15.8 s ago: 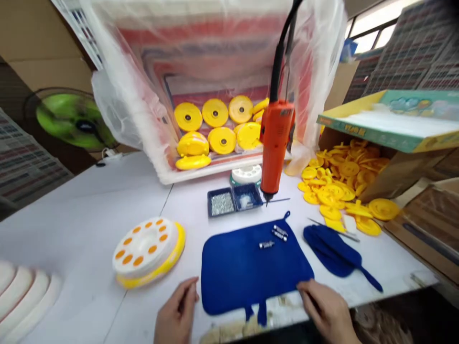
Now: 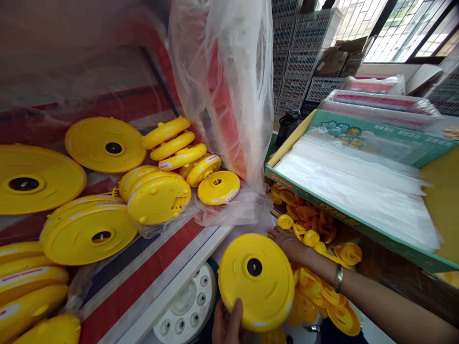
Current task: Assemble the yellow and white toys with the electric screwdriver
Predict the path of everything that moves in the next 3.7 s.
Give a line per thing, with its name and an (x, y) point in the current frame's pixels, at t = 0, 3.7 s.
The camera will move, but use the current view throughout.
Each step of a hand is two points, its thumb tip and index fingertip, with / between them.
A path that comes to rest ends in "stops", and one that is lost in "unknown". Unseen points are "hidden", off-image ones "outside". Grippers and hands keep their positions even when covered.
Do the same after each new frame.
yellow round toy base: (256, 281) (242, 245)
yellow round toy base: (32, 180) (285, 259)
right hand: (270, 249)/(266, 241) (303, 236)/(297, 223)

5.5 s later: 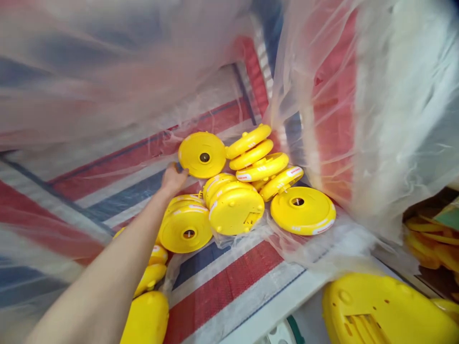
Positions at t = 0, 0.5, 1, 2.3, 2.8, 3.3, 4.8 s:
yellow round toy base: (202, 155) (249, 203) outside outside outside hidden hidden
yellow round toy base: (249, 141) (249, 141) (249, 141) (249, 133) (309, 200) outside (437, 343)

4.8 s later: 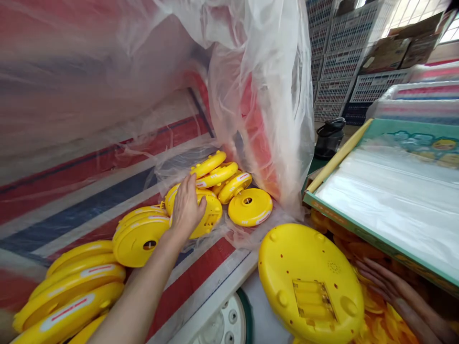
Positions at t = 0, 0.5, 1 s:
yellow round toy base: (208, 164) (214, 158) (181, 184)
left hand: (202, 196)/(194, 175) (216, 165)/(210, 161) (149, 189)/(160, 190)

